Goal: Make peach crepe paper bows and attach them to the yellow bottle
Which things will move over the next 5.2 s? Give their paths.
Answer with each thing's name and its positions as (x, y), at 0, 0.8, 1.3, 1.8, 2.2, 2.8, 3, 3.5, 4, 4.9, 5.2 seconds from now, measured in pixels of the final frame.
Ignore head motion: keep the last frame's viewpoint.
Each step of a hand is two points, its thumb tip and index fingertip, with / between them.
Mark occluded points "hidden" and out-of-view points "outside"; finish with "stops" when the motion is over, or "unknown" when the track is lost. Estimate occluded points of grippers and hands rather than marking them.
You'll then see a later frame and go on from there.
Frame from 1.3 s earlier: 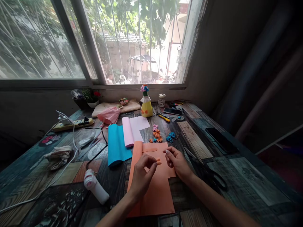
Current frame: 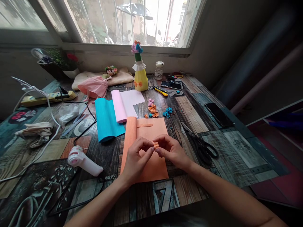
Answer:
left hand: (153, 147)/(153, 149) (153, 147)/(153, 150) (157, 148)/(153, 150) (155, 148)/(151, 152) (152, 148)/(148, 154) (152, 147)/(152, 151) (151, 147)/(153, 151) (152, 145)/(152, 143) (157, 146)/(155, 147) stops
right hand: (156, 150)/(155, 144) (160, 146)/(156, 138) (174, 136)/(170, 135) (178, 133)/(176, 139) (192, 109)/(189, 116) (167, 131)/(163, 133) (160, 152)/(155, 140) (157, 150)/(156, 143) (155, 152)/(154, 143) (155, 151)/(154, 147) (154, 152)/(155, 142)

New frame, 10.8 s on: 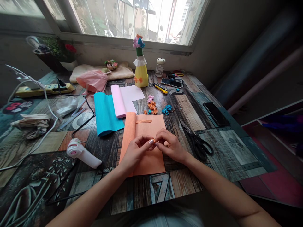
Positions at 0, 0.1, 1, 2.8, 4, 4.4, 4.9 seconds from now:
small peach crepe paper bow: (154, 141) (154, 141) (153, 142) hidden (159, 132) (157, 134) (154, 138)
left hand: (154, 141)/(154, 141) (154, 142)/(154, 141) (153, 140)/(154, 141) (178, 151)/(184, 154) (156, 150)/(159, 146) (152, 141)/(153, 138) (151, 142)/(154, 142)
right hand: (156, 143)/(157, 146) (156, 143)/(157, 146) (156, 144)/(155, 146) (155, 146)/(155, 146) (161, 134)/(162, 136) (159, 136)/(162, 138) (157, 140)/(159, 142)

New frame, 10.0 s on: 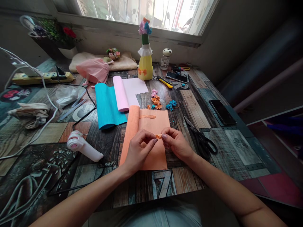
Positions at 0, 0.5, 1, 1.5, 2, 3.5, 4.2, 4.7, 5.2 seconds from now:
small peach crepe paper bow: (159, 136) (159, 136) (159, 135) (157, 136) (156, 136) hidden hidden (159, 106) (155, 139)
left hand: (156, 139)/(156, 141) (156, 137)/(155, 139) (156, 137)/(156, 139) (157, 137)/(155, 141) (155, 137)/(153, 143) (162, 155)/(162, 161) (162, 156)/(163, 162) (158, 149)/(162, 146) (155, 142)/(155, 141)
right hand: (162, 135)/(163, 139) (162, 138)/(163, 141) (162, 139)/(161, 141) (159, 141)/(159, 143) (159, 140)/(159, 143) (163, 102)/(163, 104) (164, 105)/(162, 102) (161, 107)/(161, 107) (156, 137)/(158, 143)

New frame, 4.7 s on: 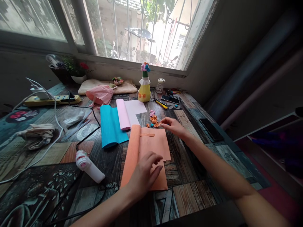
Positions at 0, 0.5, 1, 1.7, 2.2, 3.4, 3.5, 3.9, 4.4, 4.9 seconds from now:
small peach crepe paper bow: (158, 124) (157, 155) stops
large black scissors: (197, 154) (197, 154) (194, 152) (197, 157) (204, 162) (176, 193) stops
left hand: (160, 165)/(163, 162) (157, 158)/(157, 157) (158, 153)/(156, 154) (158, 155)/(156, 153) (158, 154)/(156, 154) (160, 156)/(157, 155) stops
right hand: (160, 125)/(160, 126) (158, 153)/(159, 159) (190, 150)/(188, 150) (199, 159)/(205, 160) (203, 161)/(205, 162) (175, 212)/(172, 208) (173, 211)/(173, 207) (174, 209)/(172, 206) (172, 208)/(172, 206) (172, 206)/(172, 206)

